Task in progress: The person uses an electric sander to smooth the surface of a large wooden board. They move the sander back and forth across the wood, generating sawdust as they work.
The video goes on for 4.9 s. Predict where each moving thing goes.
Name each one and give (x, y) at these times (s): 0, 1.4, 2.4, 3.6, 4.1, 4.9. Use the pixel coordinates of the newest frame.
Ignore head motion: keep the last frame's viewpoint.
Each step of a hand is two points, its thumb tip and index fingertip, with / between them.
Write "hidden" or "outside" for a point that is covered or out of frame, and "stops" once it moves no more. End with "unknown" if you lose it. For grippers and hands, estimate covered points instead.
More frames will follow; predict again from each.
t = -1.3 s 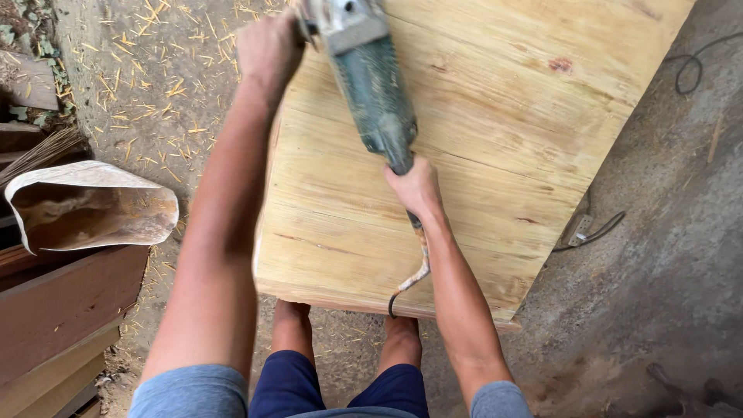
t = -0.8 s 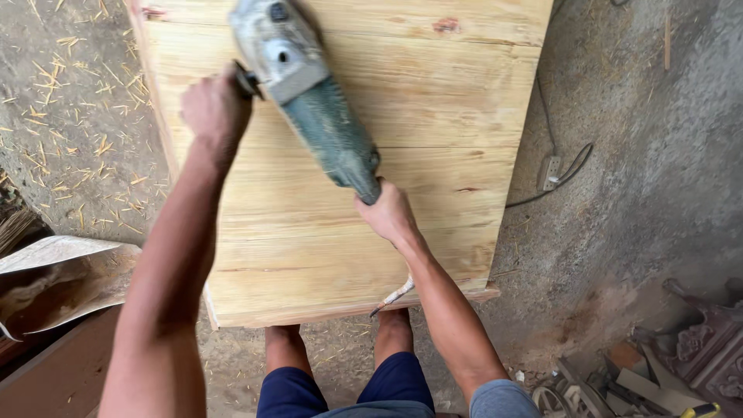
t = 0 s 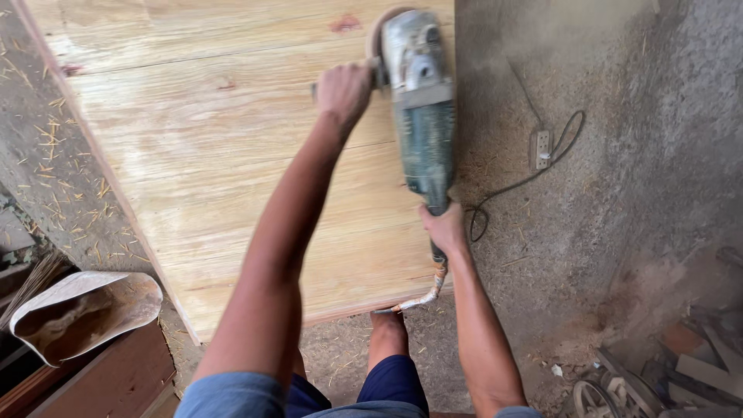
green and silver electric sander: (423, 107) (453, 113) (416, 130) (426, 150) (264, 169) (433, 156)
left hand: (364, 75)/(363, 80) (405, 80)/(398, 79) (362, 113)/(361, 107) (364, 134)/(361, 138) (217, 170)/(200, 166) (374, 136)/(372, 136)
right hand: (421, 208)/(424, 213) (449, 208)/(454, 214) (422, 225)/(430, 232) (439, 242)/(447, 240) (320, 251)/(334, 244) (436, 249)/(445, 254)

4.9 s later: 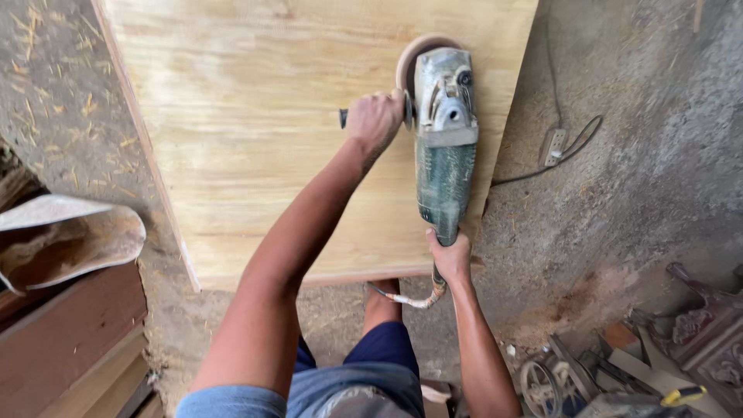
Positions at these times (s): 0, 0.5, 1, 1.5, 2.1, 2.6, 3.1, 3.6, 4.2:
green and silver electric sander: (446, 139) (274, 123) (409, 143) (354, 121) (254, 115) (344, 141) (227, 128) (439, 159) (349, 129)
left hand: (392, 106)/(389, 106) (225, 113)/(220, 121) (351, 122)/(347, 121) (296, 104)/(289, 101) (190, 109)/(185, 113) (287, 125)/(287, 126) (179, 121)/(173, 137) (385, 136)/(384, 137) (300, 118)/(295, 120)
right hand: (428, 229)/(435, 234) (334, 212)/(348, 205) (413, 235)/(418, 232) (373, 214)/(383, 209) (314, 207)/(327, 198) (360, 229)/(369, 227) (305, 224)/(324, 210) (438, 249)/(446, 244) (387, 222)/(396, 214)

